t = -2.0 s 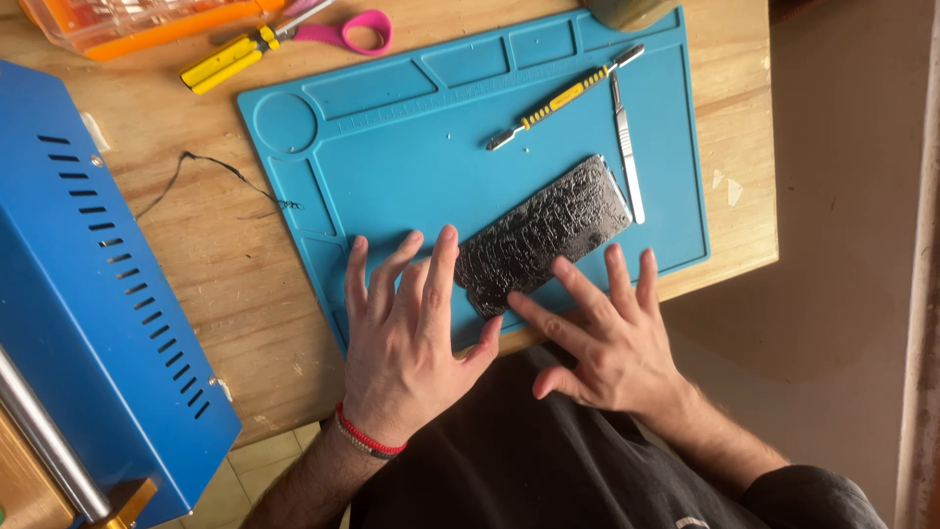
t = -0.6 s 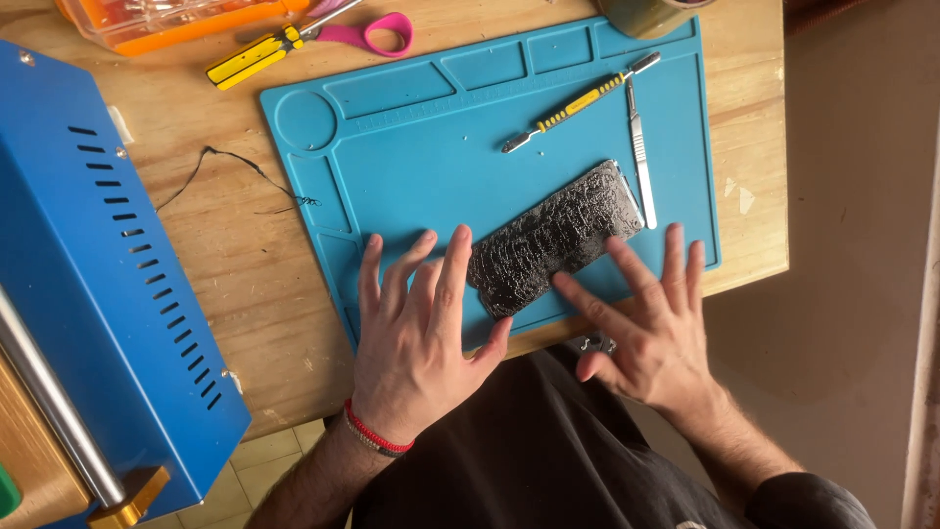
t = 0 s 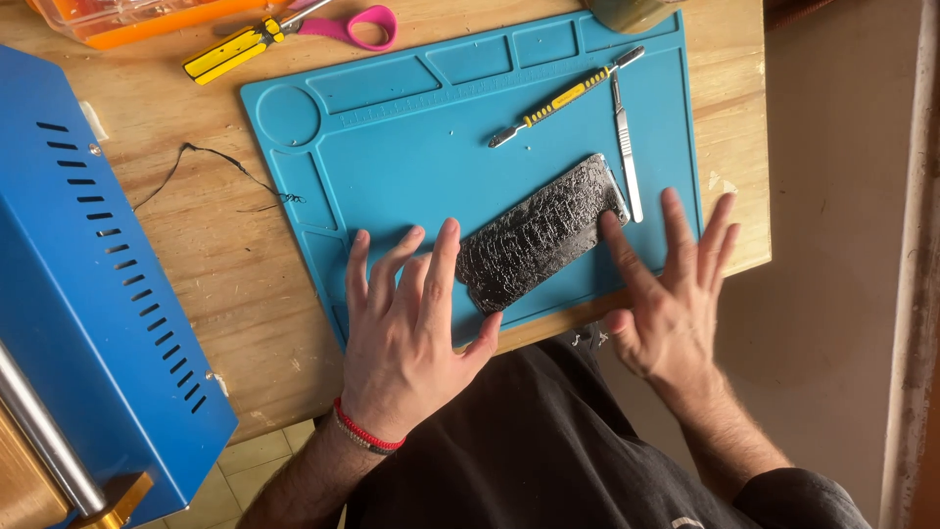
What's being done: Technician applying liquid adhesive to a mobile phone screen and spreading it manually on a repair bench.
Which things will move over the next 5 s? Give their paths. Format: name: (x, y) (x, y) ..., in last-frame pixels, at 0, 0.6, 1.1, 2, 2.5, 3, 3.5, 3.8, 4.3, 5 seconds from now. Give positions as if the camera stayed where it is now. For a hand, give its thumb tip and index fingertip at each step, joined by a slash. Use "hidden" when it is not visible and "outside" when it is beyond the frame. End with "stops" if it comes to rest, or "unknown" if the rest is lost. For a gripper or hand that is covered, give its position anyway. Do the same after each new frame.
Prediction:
gray-white rag: hidden hidden hidden hidden outside outside (544, 320) (541, 400) (489, 337) (492, 335)
left hand: (499, 303)/(450, 224) (498, 301)/(448, 223) (498, 301)/(449, 223) (501, 305)/(453, 222) (476, 315)/(449, 226) (493, 318)/(447, 249) (504, 425)/(469, 303) (548, 414)/(544, 425) (501, 367)/(486, 394) (492, 338)/(501, 355)
right hand: (608, 324)/(608, 217) (569, 364)/(559, 251) (609, 296)/(590, 184) (646, 255)/(640, 252) (538, 1)/outside outside (615, 386)/(682, 360) (541, 437)/(587, 422) (570, 381)/(520, 392) (547, 361)/(543, 373)

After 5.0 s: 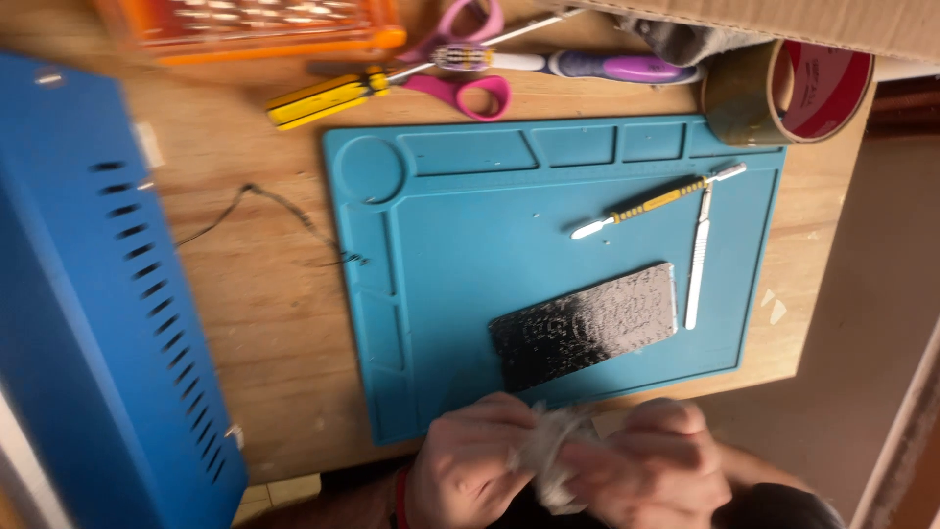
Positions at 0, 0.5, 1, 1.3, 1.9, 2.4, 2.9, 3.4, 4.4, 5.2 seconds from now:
gray-white rag: (554, 456) (594, 338) (641, 203) (673, 112) stops
clear bottle with green label: hidden hidden outside outside outside (532, 499) (585, 501) (641, 399) (720, 396) (618, 378)
red bottle cap: hidden hidden (624, 11) outside outside outside outside (468, 447) (474, 442) (471, 439)
left hand: (549, 454)/(549, 464) outside/(550, 512) outside outside outside outside outside (506, 438)/(462, 437) (514, 449)/(463, 429) (510, 445)/(463, 427)
right hand: (591, 472)/(581, 478) (488, 82)/(515, 68) (563, 19)/(671, 20) outside outside/(557, 512) (520, 517)/(505, 454) outside/(532, 472) (614, 423)/(663, 370) (683, 400)/(732, 383) (589, 401)/(639, 358)

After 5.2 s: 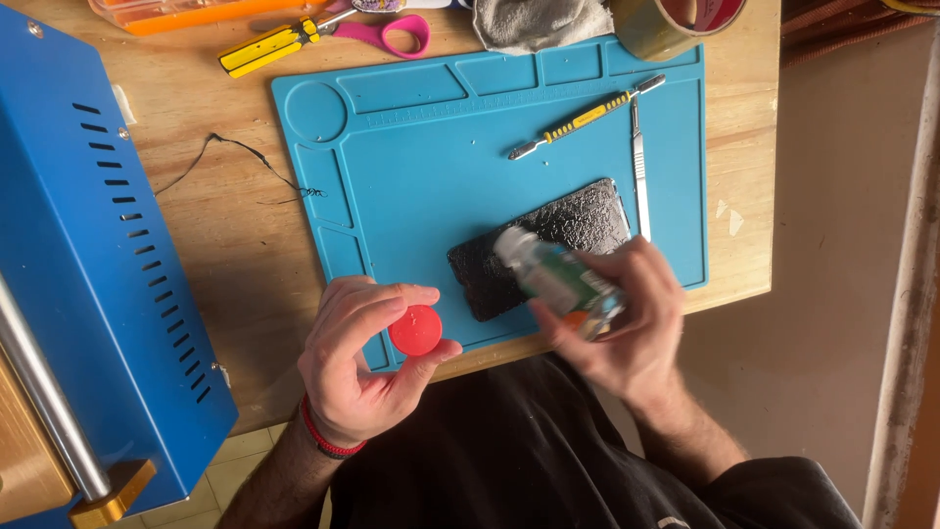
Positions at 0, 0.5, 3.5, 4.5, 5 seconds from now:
clear bottle with green label: (564, 285) (533, 390) hidden hidden hidden
red bottle cap: (416, 329) (471, 424) hidden hidden hidden
left hand: (460, 341)/(401, 309) (498, 458)/(487, 394) (403, 342)/(375, 335) (512, 335)/(475, 256) (506, 313)/(475, 218)
right hand: (540, 310)/(581, 264) (540, 439)/(509, 349) outside (549, 322)/(572, 234) (509, 341)/(519, 236)

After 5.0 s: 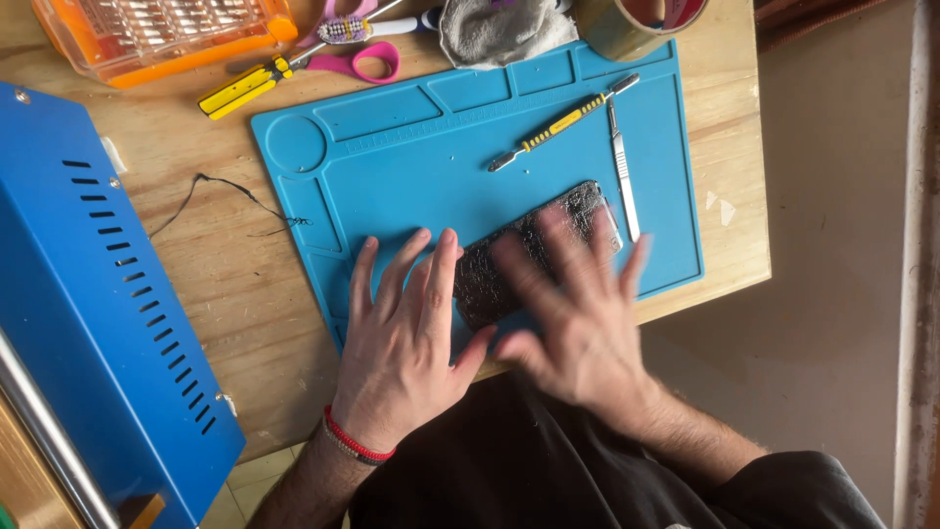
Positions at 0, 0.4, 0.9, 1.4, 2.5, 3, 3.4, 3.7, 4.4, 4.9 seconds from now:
left hand: (494, 323)/(451, 234) (507, 322)/(448, 233) (501, 322)/(452, 232) (501, 318)/(452, 234) (500, 345)/(445, 233) (513, 334)/(452, 233) (510, 330)/(451, 232) (503, 333)/(451, 234) (502, 334)/(449, 230) (506, 334)/(428, 226)
right hand: (497, 351)/(502, 245) (489, 339)/(513, 217) (543, 318)/(575, 209) (539, 371)/(550, 268) (498, 410)/(480, 318) (524, 330)/(529, 216) (495, 342)/(496, 228) (504, 368)/(498, 255) (494, 397)/(479, 294) (459, 374)/(446, 262)

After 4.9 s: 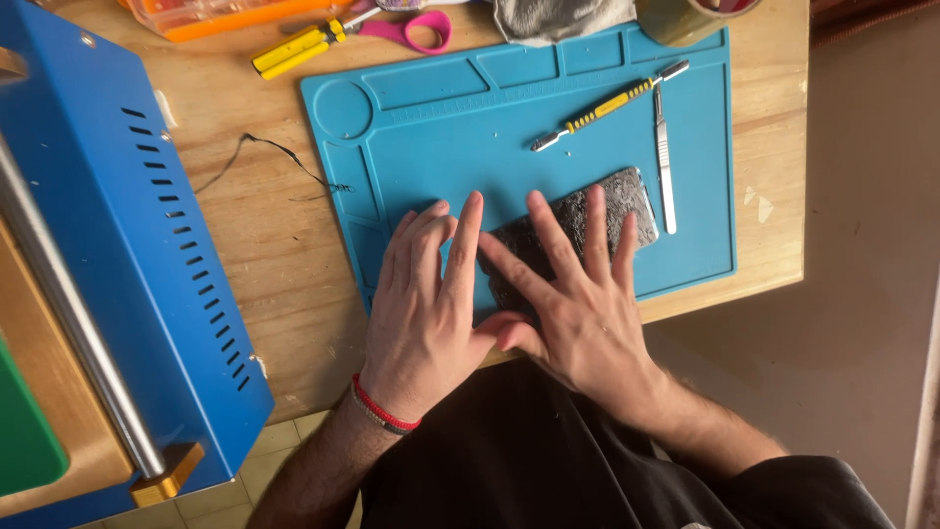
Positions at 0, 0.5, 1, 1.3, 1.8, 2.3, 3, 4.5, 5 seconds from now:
left hand: (540, 315)/(474, 200) (535, 309)/(482, 204) (536, 304)/(494, 207) stops
right hand: (493, 350)/(484, 239) (508, 373)/(496, 257) (521, 340)/(523, 225) (520, 355)/(519, 241) (519, 358)/(517, 240) (508, 374)/(490, 261) (514, 374)/(491, 260) (502, 390)/(548, 320) (510, 412)/(536, 297)

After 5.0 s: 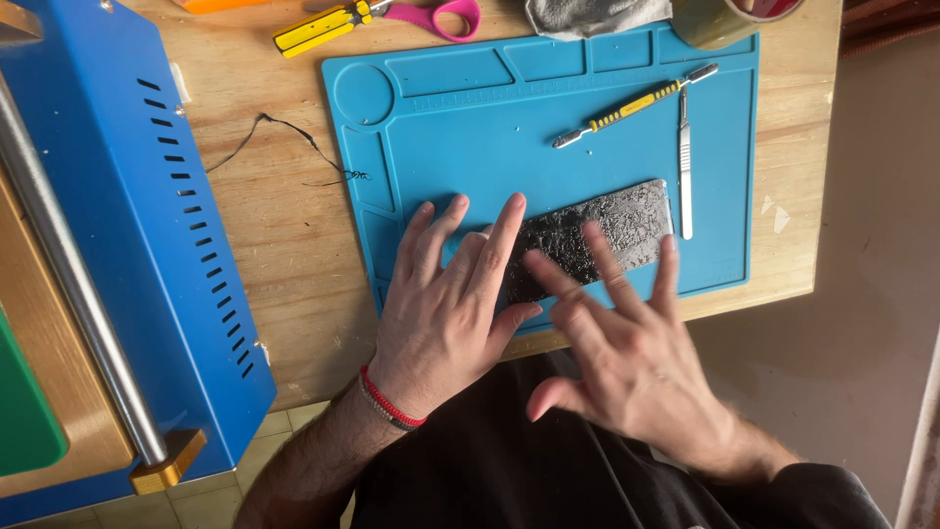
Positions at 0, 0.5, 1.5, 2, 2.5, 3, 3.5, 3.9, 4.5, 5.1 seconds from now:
black phone screen panel: (589, 240) (588, 242) (587, 241) (590, 239) (591, 238) (587, 246) (548, 230) stops
gray-white rag: (595, 16) (595, 16) (595, 16) (595, 16) (595, 16) (595, 16) (877, 249) (599, 332) (575, 327) (587, 354)
left hand: (550, 300)/(519, 203) (541, 295)/(517, 203) (552, 301)/(518, 206) (551, 299)/(522, 205) (554, 303)/(521, 200) (576, 344)/(508, 200) (480, 319)/(445, 229) (601, 349)/(610, 289) (560, 341)/(586, 327) (603, 376)/(576, 358)
right hand: (522, 415)/(553, 298) (513, 403)/(551, 314) (571, 359)/(609, 287) (613, 350)/(646, 301) (573, 410)/(556, 286) (631, 64)/(625, 14) (825, 261)/(895, 261) (599, 375)/(608, 353) (672, 380)/(683, 346) (607, 393)/(599, 350)

